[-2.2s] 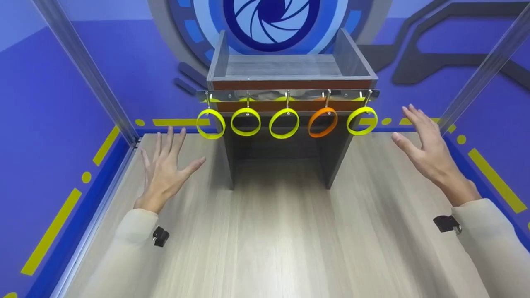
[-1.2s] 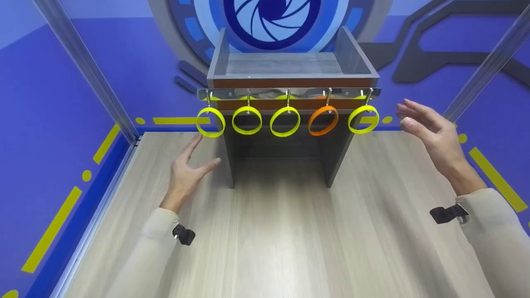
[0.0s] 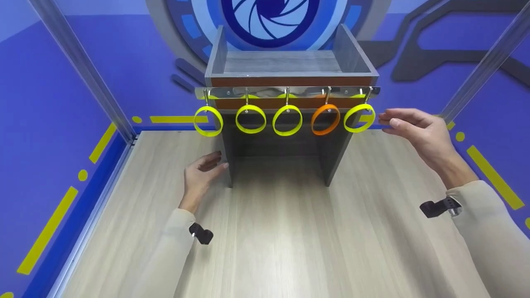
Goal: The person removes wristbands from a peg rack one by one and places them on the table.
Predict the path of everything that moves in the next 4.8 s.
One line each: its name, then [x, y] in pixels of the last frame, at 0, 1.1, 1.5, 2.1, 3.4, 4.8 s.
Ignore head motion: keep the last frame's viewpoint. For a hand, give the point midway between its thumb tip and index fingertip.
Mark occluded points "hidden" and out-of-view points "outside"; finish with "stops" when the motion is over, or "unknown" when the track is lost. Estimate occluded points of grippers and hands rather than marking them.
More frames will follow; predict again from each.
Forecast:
yellow wristband: [359, 118] [359, 118] [359, 118] [364, 119] [372, 143] [348, 181]
right hand: [390, 123] [384, 122] [378, 122] [379, 122] [387, 143] [359, 181]

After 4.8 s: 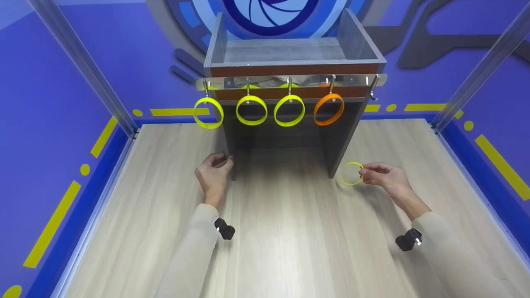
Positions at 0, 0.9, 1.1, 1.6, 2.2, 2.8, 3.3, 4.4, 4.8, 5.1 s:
right hand: [363, 173] [358, 178] [357, 178] [359, 180] [371, 158] [364, 142] [356, 129] [339, 119] [347, 112] [352, 111]

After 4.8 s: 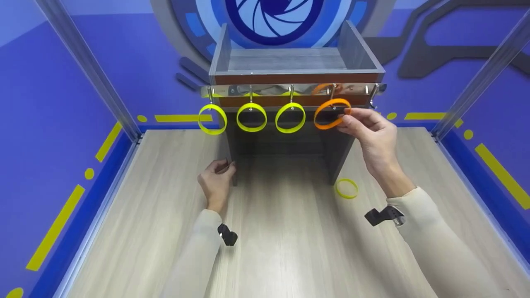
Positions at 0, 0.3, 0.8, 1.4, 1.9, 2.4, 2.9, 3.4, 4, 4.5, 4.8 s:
orange wristband: [332, 113] [336, 115] [348, 122] [371, 143] [376, 152] [375, 162] [378, 170] [376, 179] [370, 185] stops
right hand: [347, 120] [352, 119] [364, 127] [386, 147] [390, 157] [389, 164] [391, 173] [388, 182] [383, 186] [381, 190] [380, 191]

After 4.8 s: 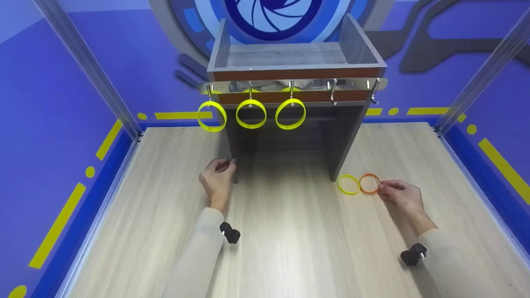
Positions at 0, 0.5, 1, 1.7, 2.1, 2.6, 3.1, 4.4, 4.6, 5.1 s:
right hand: [382, 187] [385, 182] [373, 166] [353, 150] [340, 142] [328, 134] [318, 126] [305, 122] [305, 119] [312, 120]

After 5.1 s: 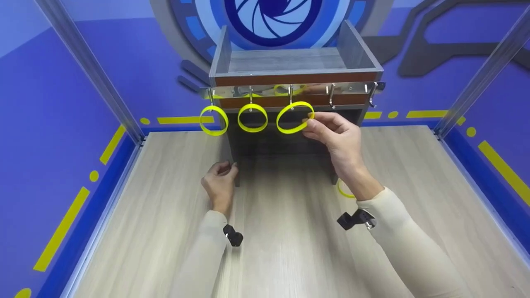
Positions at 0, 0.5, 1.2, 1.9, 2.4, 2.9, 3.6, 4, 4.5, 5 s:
yellow wristband: [295, 118] [308, 123] [327, 135] [349, 148] [371, 154] [389, 164] [396, 178] [395, 183] [392, 185] [391, 187]
right hand: [311, 124] [324, 130] [341, 140] [364, 153] [384, 161] [402, 171] [409, 183] [408, 188] [405, 190] [403, 193]

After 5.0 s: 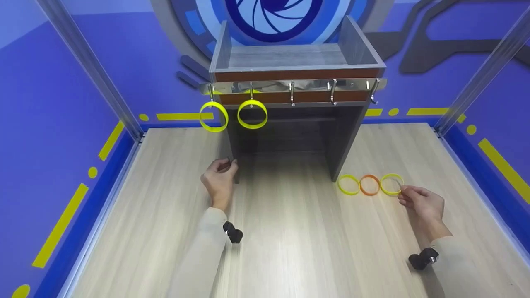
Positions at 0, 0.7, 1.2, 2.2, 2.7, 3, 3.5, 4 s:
right hand: [403, 190] [404, 186] [395, 175] [353, 152] [330, 146] [316, 141] [297, 134] [280, 128]

